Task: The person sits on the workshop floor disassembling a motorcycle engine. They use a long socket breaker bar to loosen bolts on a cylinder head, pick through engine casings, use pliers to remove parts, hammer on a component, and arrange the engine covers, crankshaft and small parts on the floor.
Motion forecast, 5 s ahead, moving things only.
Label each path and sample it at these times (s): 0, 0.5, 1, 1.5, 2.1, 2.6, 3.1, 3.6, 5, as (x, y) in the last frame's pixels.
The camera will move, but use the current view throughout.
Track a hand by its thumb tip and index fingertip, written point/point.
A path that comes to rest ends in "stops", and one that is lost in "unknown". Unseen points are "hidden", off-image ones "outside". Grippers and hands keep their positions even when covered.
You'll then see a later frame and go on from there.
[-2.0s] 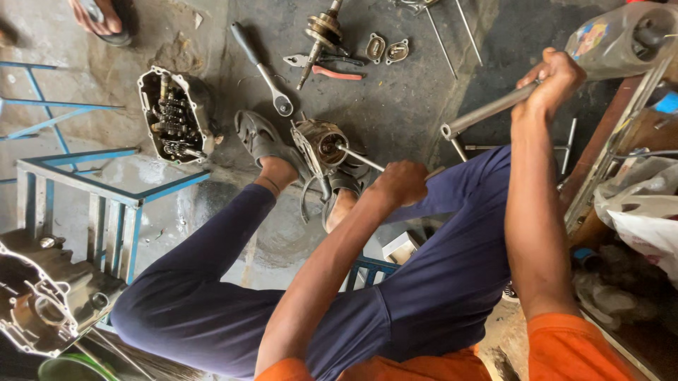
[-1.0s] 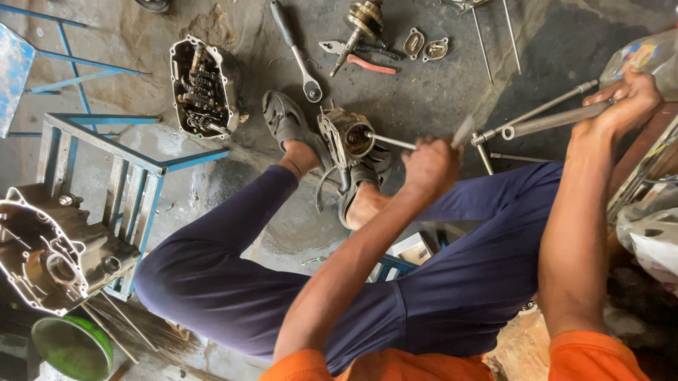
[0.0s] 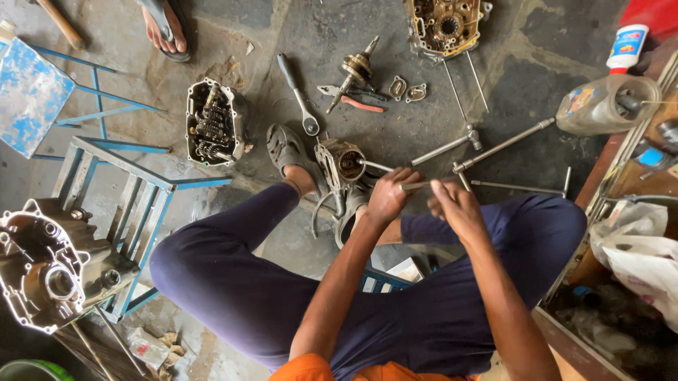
long T-handle socket wrench: (394, 173) (398, 172) (402, 173) (399, 171) (400, 176) (401, 177) (402, 179) (403, 178) (429, 136)
left hand: (413, 193)/(418, 180) (410, 182)/(412, 173) (404, 186)/(414, 169) (417, 183)/(425, 164) (411, 184)/(416, 174) (416, 187)/(429, 169) (411, 188)/(422, 176) (416, 188)/(420, 180) (363, 158)/(362, 155)
right hand: (435, 182)/(431, 194) (425, 193)/(432, 163) (476, 181)/(482, 174) (365, 176)/(379, 160) (375, 161)/(386, 146) (382, 162)/(390, 151) (386, 165)/(389, 149) (391, 162)/(390, 150) (368, 139)/(368, 128)

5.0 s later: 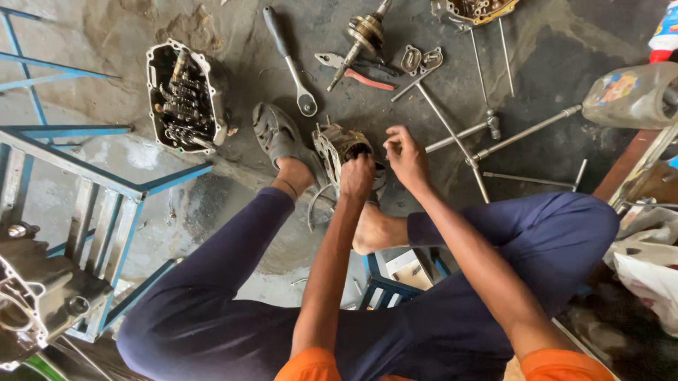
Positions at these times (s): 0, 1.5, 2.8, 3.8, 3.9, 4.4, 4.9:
finned cylinder head with intake pipe: (343, 151) (343, 151) (343, 151) (343, 151) (343, 151) (343, 151) (330, 138)
small dark metal engine part: hidden (342, 153) (362, 237) hidden hidden hidden hidden
left hand: (373, 155)/(371, 149) (346, 147)/(344, 140) (362, 246)/(351, 235) (187, 66)/(178, 64) (170, 70)/(157, 58) (294, 161)/(291, 162) (339, 175)/(311, 176)
right hand: (383, 139)/(385, 126) (368, 142)/(372, 135) (381, 238)/(373, 223) (346, 142)/(350, 130) (344, 137)/(348, 125) (350, 134)/(362, 120) (325, 141)/(327, 128)

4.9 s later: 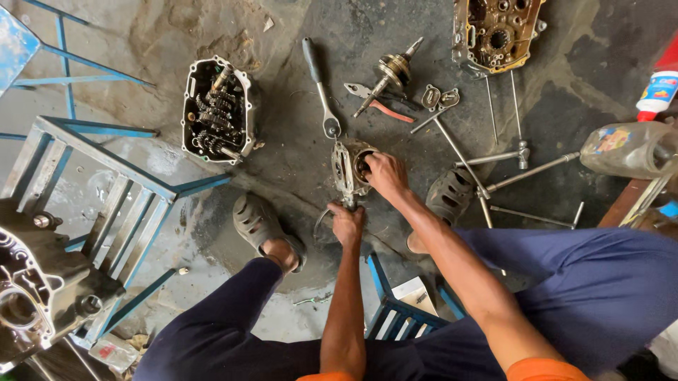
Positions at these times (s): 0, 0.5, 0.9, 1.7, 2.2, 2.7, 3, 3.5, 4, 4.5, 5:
finned cylinder head with intake pipe: (354, 167) (354, 168) (335, 189) (347, 211) (347, 211) (347, 211) (347, 211) (347, 211) (347, 211) (352, 221) (347, 240)
curved dark rubber hose: (319, 220) (319, 220) (319, 220) (319, 220) (319, 220) (319, 220) (319, 220) (319, 220) (319, 220) (401, 205) (384, 232)
left hand: (364, 203)/(336, 201) (361, 205)/(339, 202) (377, 207)/(361, 209) (387, 162)/(382, 164) (328, 318)/(315, 296) (325, 263)/(314, 252) (287, 296)/(278, 274) (383, 212)/(377, 160) (359, 227)/(356, 149) (351, 249)/(364, 213) (344, 265)/(361, 251)
right hand: (360, 169)/(364, 158) (362, 171)/(360, 159) (379, 136)/(379, 113) (393, 139)/(403, 119) (476, 343)/(480, 297) (515, 376)/(493, 307) (474, 344)/(448, 282) (470, 296)/(417, 207) (419, 152)/(422, 134) (386, 207)/(376, 194) (381, 256)/(388, 239)

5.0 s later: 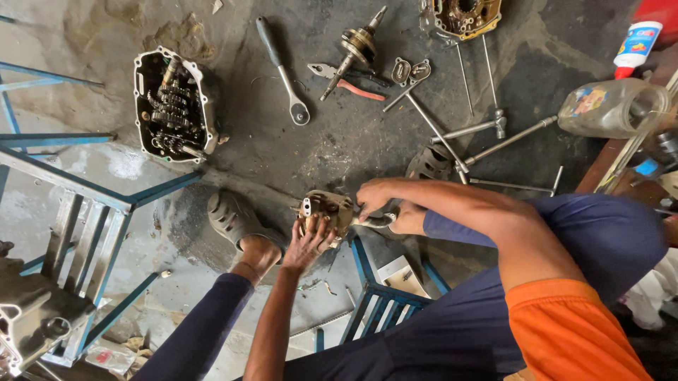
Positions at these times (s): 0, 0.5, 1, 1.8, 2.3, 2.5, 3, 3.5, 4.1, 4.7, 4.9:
finned cylinder head with intake pipe: (325, 215) (330, 215) (335, 206) (316, 197) (312, 188) (309, 185) (275, 181) (292, 177) (279, 159) (250, 239) (250, 239)
pliers with red and black handles: (345, 79) (345, 79) (345, 79) (346, 77) (356, 93) (364, 134) (399, 187) (373, 195) (374, 171) (384, 267) (384, 291)
curved dark rubber hose: (358, 203) (351, 177) (197, 78) (189, 92) stops
left hand: (323, 239)/(338, 224) (323, 241)/(344, 227) (332, 217)/(352, 189) (318, 209)/(284, 175) (310, 194)/(273, 165) (309, 189)/(269, 163) (289, 193)/(246, 173) (304, 193)/(257, 163) (279, 145)/(253, 139) (380, 297)/(399, 316) (355, 343)/(372, 364)
right hand: (358, 226)/(365, 210) (349, 185)/(362, 177) (177, 106)/(170, 103) (360, 103)/(364, 68) (348, 106)/(361, 92) (362, 123)/(356, 140) (428, 220)/(414, 213) (403, 223)/(390, 216) (397, 206)/(385, 193) (403, 306)/(362, 254) (413, 313)/(384, 271)

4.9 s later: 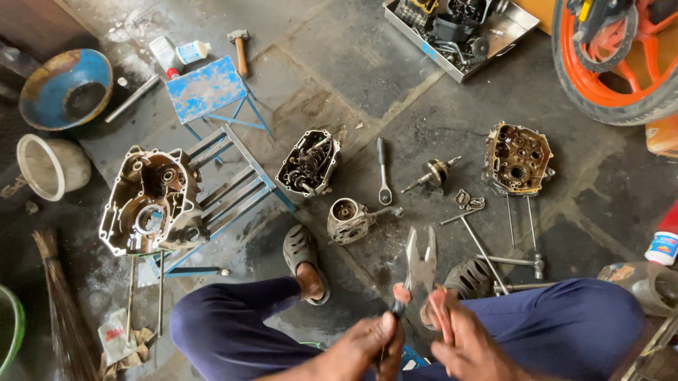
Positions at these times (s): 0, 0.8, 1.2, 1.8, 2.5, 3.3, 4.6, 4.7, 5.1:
finned cylinder head with intake pipe: (349, 220) (349, 219) (347, 217) (347, 228) (357, 254) (356, 255) (358, 255) (357, 255) (351, 248)
pliers with red and black handles: (421, 292) (433, 270) (441, 256) (430, 263) (406, 243) (387, 237) (386, 242) (385, 240) (400, 223)
left hand: (388, 318)/(391, 355) (333, 210)/(310, 245) (337, 202)/(354, 208) (342, 219)/(347, 213) (355, 244)/(362, 250) (358, 254)/(364, 262) (364, 252)/(348, 265) (363, 252)/(346, 265) (361, 249)/(332, 252)
right hand: (433, 349)/(419, 300) (436, 329)/(418, 288) (428, 306)/(429, 264) (436, 315)/(418, 281) (408, 258)/(417, 250) (395, 253)/(405, 241) (391, 257)/(413, 246) (388, 253)/(406, 243) (419, 271)/(414, 251)

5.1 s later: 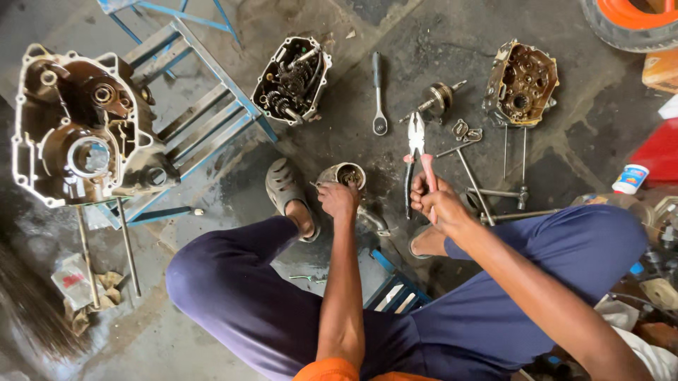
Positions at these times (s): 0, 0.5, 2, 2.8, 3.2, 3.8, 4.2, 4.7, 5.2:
finned cylinder head with intake pipe: (344, 182) (346, 188) (347, 186) (353, 186) (354, 186) (368, 193) (368, 193) (374, 196) (375, 196)
pliers with red and black handles: (417, 159) (431, 135) (382, 176) (389, 180) (386, 186) (396, 203) (394, 207) (401, 211) (404, 213)
left hand: (351, 182)/(319, 186) (418, 145)/(417, 165) (354, 183)/(315, 190) (368, 189)/(325, 186) (362, 187)/(323, 180) (371, 192)/(335, 182) (370, 194)/(336, 179) (375, 200)/(343, 183) (375, 200)/(344, 183)
right hand: (423, 208)/(420, 186) (418, 179)/(428, 171) (381, 186)/(392, 178) (381, 190)/(400, 176) (388, 196)/(400, 184) (401, 215)/(411, 208) (404, 220)/(409, 211) (406, 224)/(416, 218) (410, 225)/(422, 216)

